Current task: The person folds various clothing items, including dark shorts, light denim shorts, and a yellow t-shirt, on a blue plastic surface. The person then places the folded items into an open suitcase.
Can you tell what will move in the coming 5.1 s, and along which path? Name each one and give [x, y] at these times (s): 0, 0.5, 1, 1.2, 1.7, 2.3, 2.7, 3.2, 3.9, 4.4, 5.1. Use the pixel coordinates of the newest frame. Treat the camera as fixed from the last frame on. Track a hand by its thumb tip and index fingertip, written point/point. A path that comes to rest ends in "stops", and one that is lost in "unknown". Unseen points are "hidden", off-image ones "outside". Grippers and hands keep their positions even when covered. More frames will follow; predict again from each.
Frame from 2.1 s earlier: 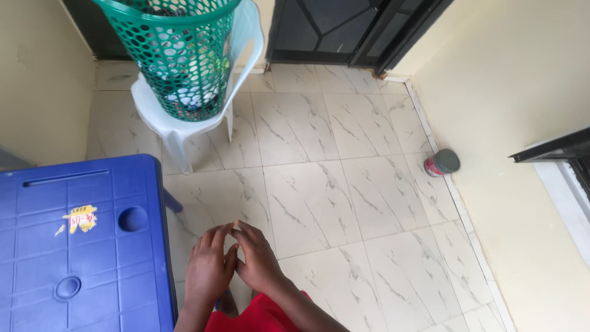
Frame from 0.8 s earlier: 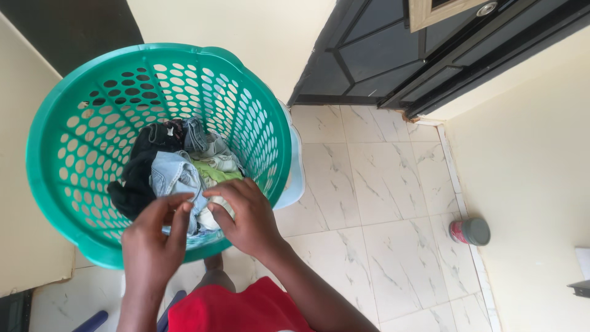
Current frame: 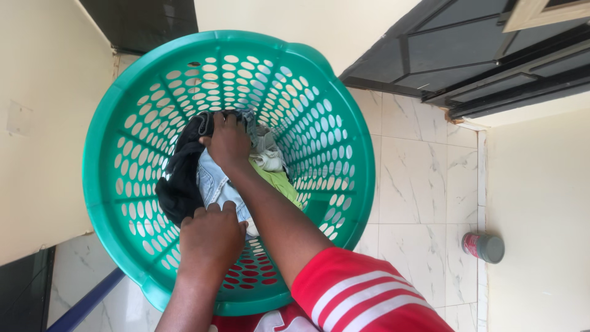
dark gray denim shorts with white side stripes: [195, 136] [194, 140] [197, 168] [191, 176] [233, 250] outside outside outside outside hidden outside
left hand: [245, 226]/[227, 215] [244, 219]/[226, 204] [235, 199]/[218, 203] [216, 186]/[198, 191] [238, 243]/[242, 236] outside outside outside outside outside unknown
right hand: [204, 138]/[217, 119] [205, 142]/[211, 124] [207, 150]/[206, 143] [227, 165]/[225, 163] [257, 258]/[269, 210] outside outside outside unknown

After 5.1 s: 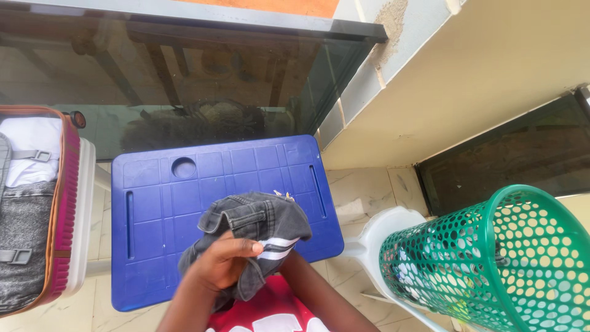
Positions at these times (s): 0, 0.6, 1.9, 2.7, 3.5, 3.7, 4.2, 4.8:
dark gray denim shorts with white side stripes: [249, 235] [228, 200] [239, 241] [222, 248] [222, 195] [223, 192] [210, 188] [188, 187]
left hand: [253, 242]/[268, 223] [215, 225]/[206, 197] [187, 262]/[176, 250] [135, 219]/[112, 200] [196, 273]/[187, 263] [214, 239]/[201, 237] [265, 219]/[260, 208] [197, 227]/[204, 230]
right hand: [250, 215]/[245, 213] [251, 214]/[245, 206] [280, 227]/[283, 205] [307, 200]/[314, 180] [291, 221]/[303, 205] [286, 205]/[295, 198] [273, 168]/[275, 165] [160, 216]/[158, 202]

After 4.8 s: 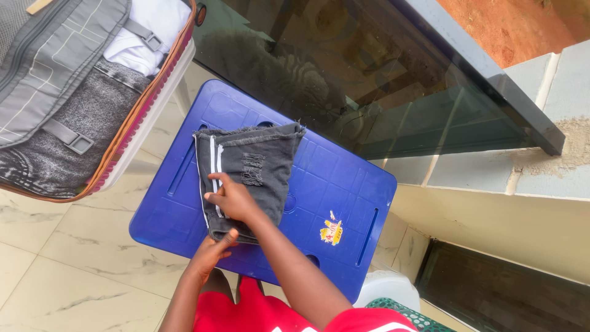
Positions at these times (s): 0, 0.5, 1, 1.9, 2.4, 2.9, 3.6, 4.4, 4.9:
dark gray denim shorts with white side stripes: [249, 180] [242, 182] [243, 181] [250, 213] [250, 214] [244, 207] [239, 209] [254, 224] [253, 217]
left hand: [233, 230]/[232, 227] [207, 223]/[200, 223] [207, 215]/[198, 216] [254, 168]/[258, 164] [246, 263]/[255, 239] [236, 249]/[242, 231] [233, 247]/[223, 233] [224, 258]/[229, 240] [222, 215]/[221, 211]
right hand: [207, 198]/[212, 178] [284, 143]/[291, 132] [276, 148]/[287, 141] [231, 270]/[251, 235] [289, 259]/[279, 231] [306, 233]/[300, 225] [282, 169]/[267, 180] [286, 207]/[288, 198] [298, 240]/[281, 216]

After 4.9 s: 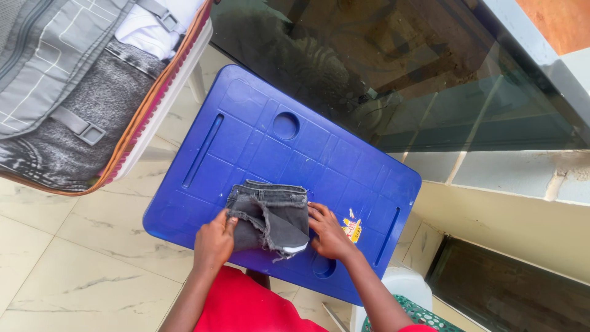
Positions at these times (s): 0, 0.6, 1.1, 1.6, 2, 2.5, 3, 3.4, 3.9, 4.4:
dark gray denim shorts with white side stripes: [267, 219] [266, 221] [270, 215] [264, 220] [271, 216] [272, 242] [141, 268] outside outside outside
left hand: [234, 216]/[233, 210] [237, 215]/[224, 207] [240, 197]/[226, 201] [234, 198]/[216, 199] [239, 204]/[225, 207] [229, 237]/[250, 244] [91, 233]/[153, 221] outside outside outside
right hand: [313, 242]/[297, 216] [300, 214]/[303, 218] [308, 211]/[307, 218] [306, 215]/[314, 218] [235, 233]/[280, 214] [244, 273]/[262, 237] [129, 319]/[136, 262] [9, 273]/[44, 221] outside outside

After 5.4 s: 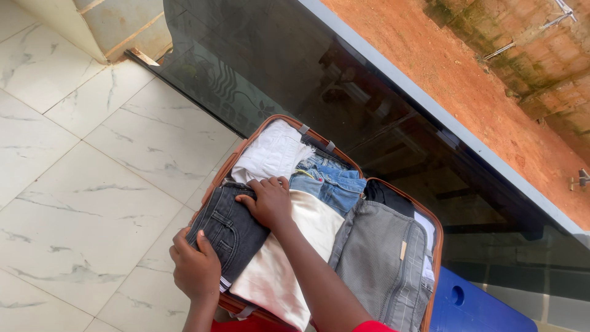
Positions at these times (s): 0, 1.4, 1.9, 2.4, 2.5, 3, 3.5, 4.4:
dark gray denim shorts with white side stripes: [229, 229] [332, 119] [271, 105] [276, 99] [270, 102] [269, 112] [275, 117] hidden
left hand: [203, 234]/[188, 233] [320, 83]/[314, 78] [238, 109]/[231, 114] [288, 84]/[294, 74] [285, 89]/[287, 80] [280, 95]/[279, 85] [284, 103]/[272, 76] outside
right hand: [237, 198]/[252, 188] [359, 120]/[367, 128] [284, 72]/[293, 61] [290, 85]/[307, 73] [288, 87]/[305, 75] [281, 91]/[300, 87] [287, 101]/[306, 89] outside

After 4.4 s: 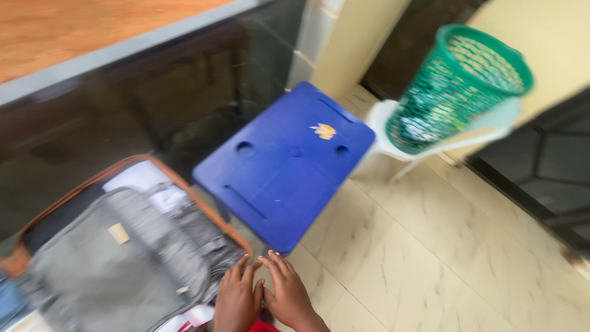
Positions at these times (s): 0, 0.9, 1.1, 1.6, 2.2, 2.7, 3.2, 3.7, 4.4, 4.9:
light blue denim shorts: hidden hidden [442, 49] [442, 49] [442, 49] [427, 72] [429, 73] [448, 26] [445, 48] [426, 67]
left hand: [261, 282]/[258, 261] [408, 157]/[410, 152] [424, 144]/[426, 139] [462, 111]/[461, 109] [452, 52]/[450, 56] [436, 74]/[429, 76] [434, 65]/[423, 70] [415, 30]/[420, 40] [440, 53]/[427, 52] [360, 139]/[350, 150]
right hand: [262, 284]/[263, 258] [417, 156]/[418, 141] [429, 143]/[431, 128] [477, 97]/[475, 86] [470, 49]/[470, 47] [423, 81]/[427, 73] [431, 68]/[429, 71] [486, 16]/[476, 25] [459, 38]/[449, 38] [431, 47]/[415, 50]

